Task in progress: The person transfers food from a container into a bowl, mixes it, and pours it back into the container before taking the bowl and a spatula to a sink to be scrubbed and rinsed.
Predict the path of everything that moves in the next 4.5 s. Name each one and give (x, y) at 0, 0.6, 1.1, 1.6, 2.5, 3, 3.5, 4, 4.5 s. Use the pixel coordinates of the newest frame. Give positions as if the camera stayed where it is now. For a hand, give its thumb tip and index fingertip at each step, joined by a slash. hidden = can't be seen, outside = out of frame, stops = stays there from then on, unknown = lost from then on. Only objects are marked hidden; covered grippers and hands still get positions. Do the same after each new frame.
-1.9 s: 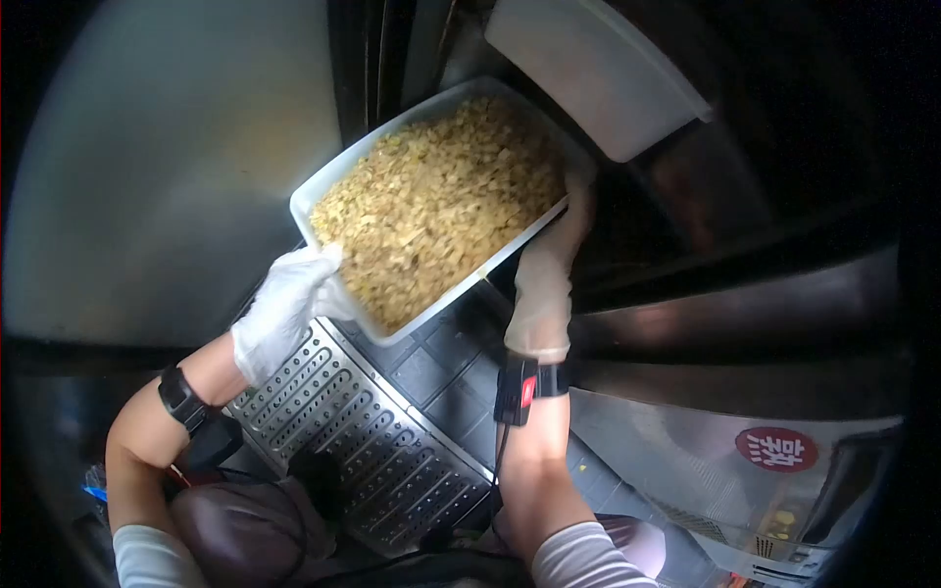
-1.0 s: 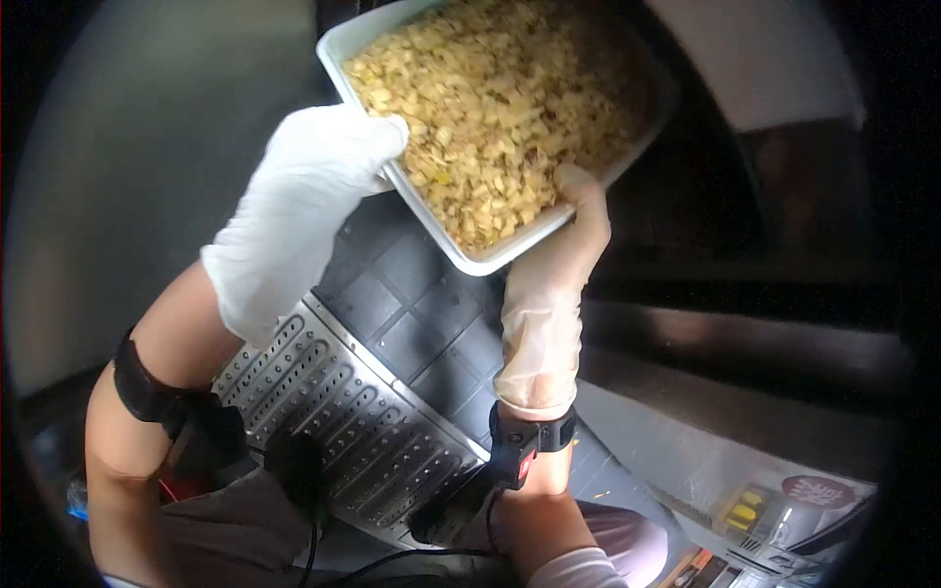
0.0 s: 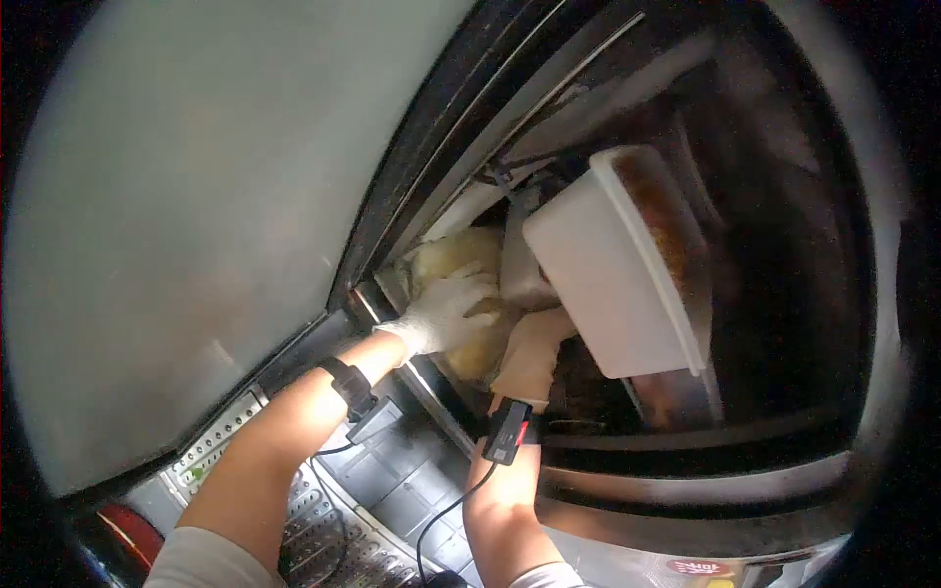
white tub full of yellow slices: (526, 265) (555, 247) hidden hidden hidden hidden hidden hidden hidden
plastic bag of pale yellow food: (463, 294) (472, 299) (471, 302) (470, 298) (430, 248) (430, 248) hidden hidden hidden
steel fridge door: (191, 220) (191, 220) (191, 220) (191, 220) (191, 220) (191, 220) (171, 221) (407, 273) (212, 248)
white tub with yellow strips and a bag: hidden hidden hidden hidden hidden (843, 286) (843, 286) (843, 286) (822, 311)
left hand: (494, 304)/(492, 282) (486, 303)/(484, 288) (490, 304)/(488, 293) (481, 303)/(482, 286) (349, 339)/(360, 324) unknown
right hand: (566, 295)/(568, 282) (578, 261)/(583, 253) (569, 235)/(579, 228) (533, 242)/(548, 235) (409, 339)/(397, 333) (416, 541)/(381, 544) unknown

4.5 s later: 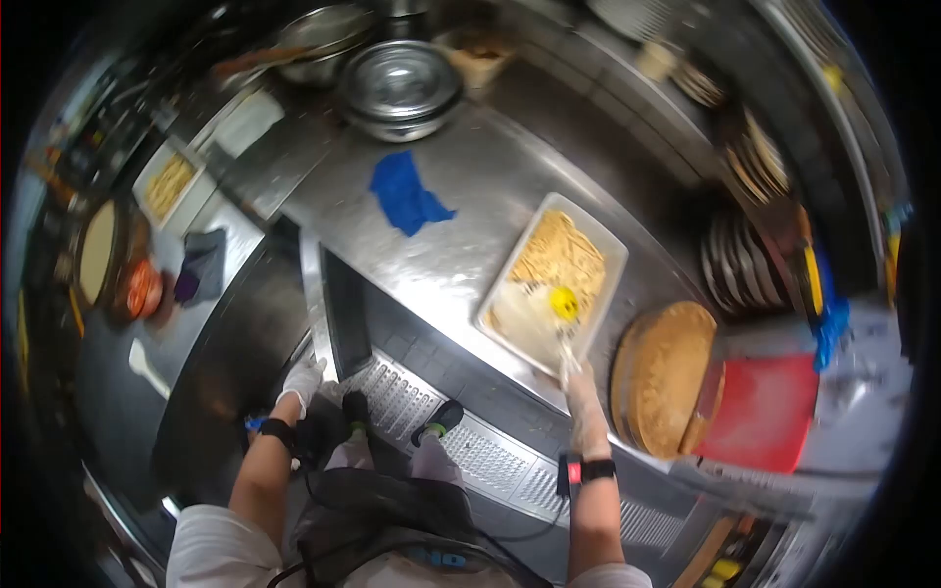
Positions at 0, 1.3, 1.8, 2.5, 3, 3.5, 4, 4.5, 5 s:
steel fridge door: (318, 309) (299, 295) (299, 293) (309, 300) (307, 370) hidden hidden hidden hidden
white tub with yellow strips and a bag: (553, 285) (388, 289) (397, 274) hidden hidden hidden hidden hidden hidden
left hand: (324, 361)/(316, 368) (239, 345)/(238, 347) (241, 345)/(237, 345) (339, 367)/(333, 374) (295, 526)/(297, 526) outside outside outside outside
right hand: (558, 356)/(560, 349) (394, 319)/(401, 309) (393, 276)/(400, 269) (408, 400)/(405, 401) (356, 422)/(358, 417) (253, 570)/(259, 558) outside outside outside

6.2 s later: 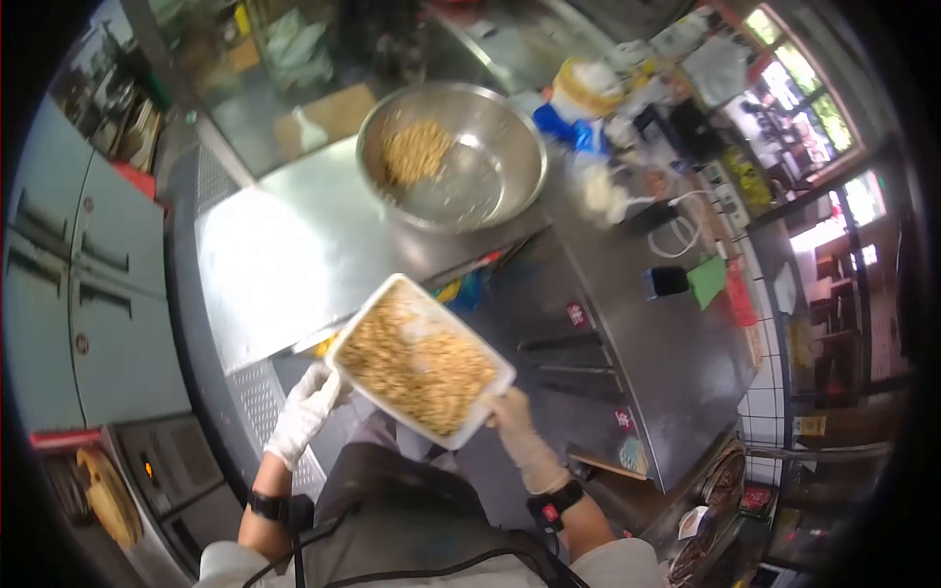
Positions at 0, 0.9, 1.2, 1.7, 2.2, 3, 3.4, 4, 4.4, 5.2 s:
white container of chopped tan food: (421, 360) (309, 241) (309, 241) (309, 241) (309, 241) (309, 241) (309, 241) (309, 237) (317, 239) (306, 243)
metal spoon: hidden hidden hidden (624, 57) (633, 55) (494, 96) (299, 226) (278, 215) (287, 225) (303, 202)
left hand: (339, 376)/(343, 380) (253, 257)/(250, 252) (247, 213)/(240, 213) (281, 187)/(282, 196) (286, 197)/(292, 206) (500, 83)/(503, 103) (316, 225)/(329, 232) (265, 239)/(262, 236) (269, 235)/(266, 236) (257, 241)/(258, 242)
right hand: (485, 394)/(481, 394) (536, 228)/(519, 235) (594, 152)/(584, 157) (632, 68)/(634, 61) (643, 57)/(642, 58) (455, 59)/(442, 60) (354, 229)/(339, 232) (300, 212)/(284, 209) (310, 238)/(294, 223) (321, 211)/(315, 200)

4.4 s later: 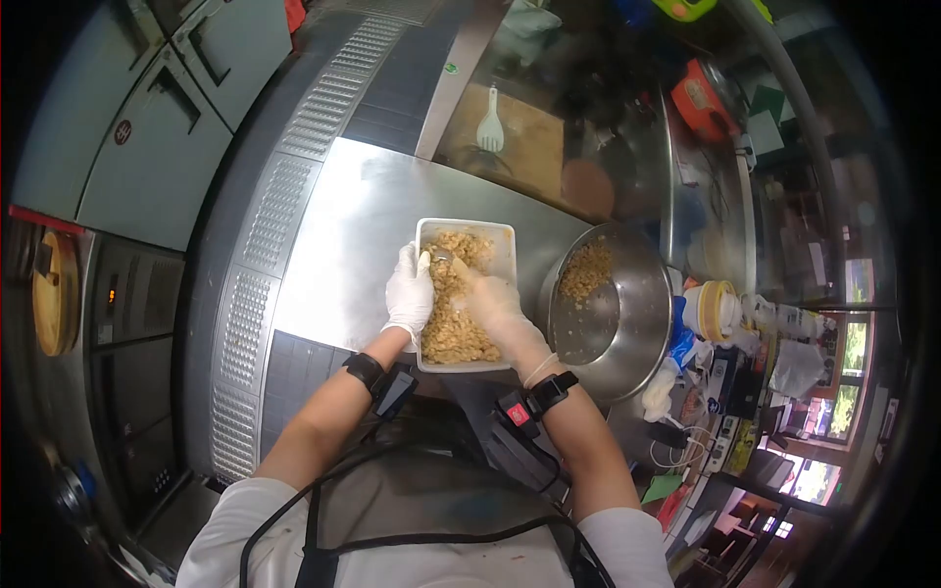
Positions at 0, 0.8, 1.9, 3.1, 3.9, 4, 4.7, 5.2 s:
metal spoon: (451, 265) (481, 258) (470, 317) (497, 253) (486, 277) (482, 257) (442, 246) (458, 266)
left hand: (425, 256)/(418, 245) (413, 257)/(406, 246) (410, 249)/(405, 240) stops
right hand: (463, 296)/(456, 262) (492, 282)/(490, 259) (501, 355)/(483, 318) (518, 278)/(504, 259) (503, 309)/(497, 281) (496, 289)/(490, 262) (469, 276)/(454, 252) (480, 301)/(463, 275)

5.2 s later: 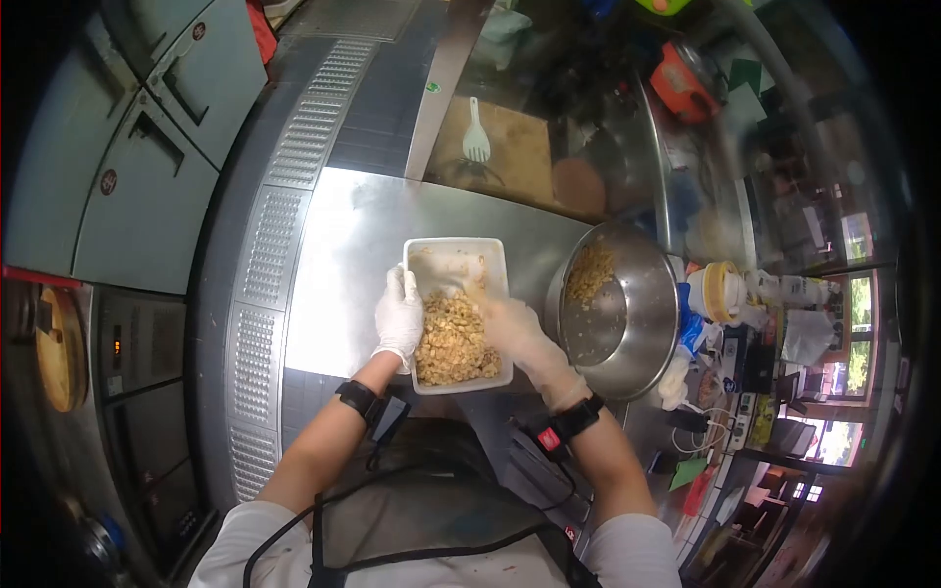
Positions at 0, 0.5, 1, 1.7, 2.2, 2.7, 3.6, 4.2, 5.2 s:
large steel bowl: (615, 310) (615, 310) (615, 310) (615, 310) (611, 309) (613, 313) (526, 276) (492, 221) (543, 206)
metal spoon: (460, 285) (487, 290) (488, 278) (623, 353) (668, 345) (659, 337) (499, 162) (489, 229) (501, 250)
left hand: (407, 274)/(405, 268) (409, 275)/(407, 269) (414, 274)/(411, 272) (538, 358)/(521, 354) (566, 346)/(559, 349) (569, 329)/(567, 322) (307, 329)/(314, 346) (358, 254)/(359, 282) (395, 282)/(420, 305)
right hand: (487, 317)/(467, 293) (504, 325)/(498, 295) (487, 306)/(488, 289) (632, 388)/(636, 362) (672, 376)/(676, 357) (665, 365)/(663, 347) (528, 195)/(506, 168) (515, 255)/(499, 232) (519, 268)/(502, 242)

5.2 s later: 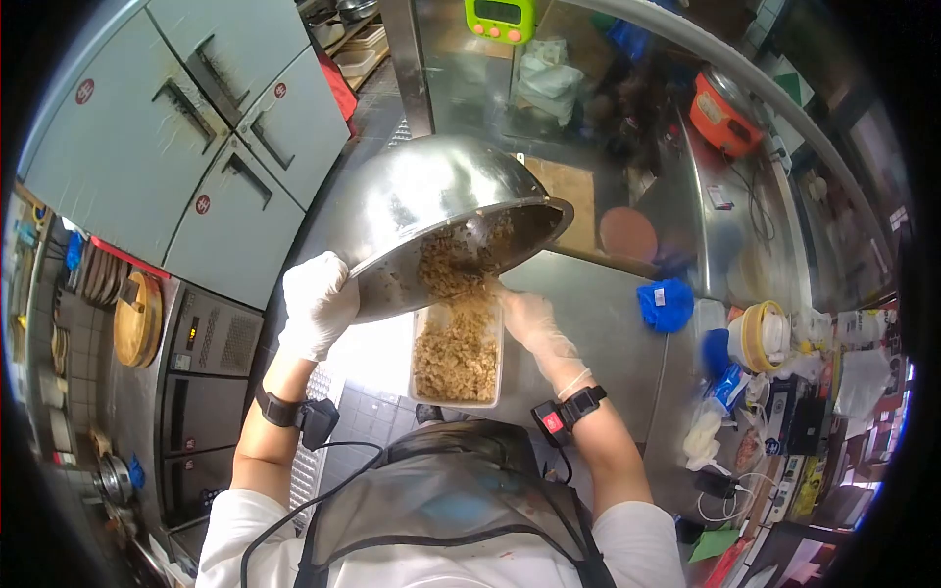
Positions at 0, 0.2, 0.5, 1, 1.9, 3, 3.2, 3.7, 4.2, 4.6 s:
large steel bowl: (445, 228) (439, 237) (424, 250) (419, 263) (424, 264) (444, 258) (429, 254) (390, 284) (388, 253) (396, 254)
metal spoon: (488, 282) (520, 220) (482, 281) (478, 256) (502, 333) (584, 347) (581, 344) (580, 341) (578, 337) hidden
left hand: (337, 275)/(340, 287) (332, 273)/(333, 287) (329, 273)/(328, 288) (315, 270)/(311, 284) (299, 263)/(296, 283) (307, 258)/(299, 285) (310, 260)/(303, 284) (300, 277)/(289, 301) (278, 276)/(265, 297) (288, 265)/(278, 285)
right hand: (506, 300)/(489, 275) (534, 270)/(522, 235) (502, 308)/(488, 277) (501, 291)/(488, 257) (518, 358)/(517, 356) (579, 366)/(583, 365) (575, 355)/(588, 344) (408, 202)/(409, 125) (495, 217)/(496, 211) (395, 191)/(399, 181)

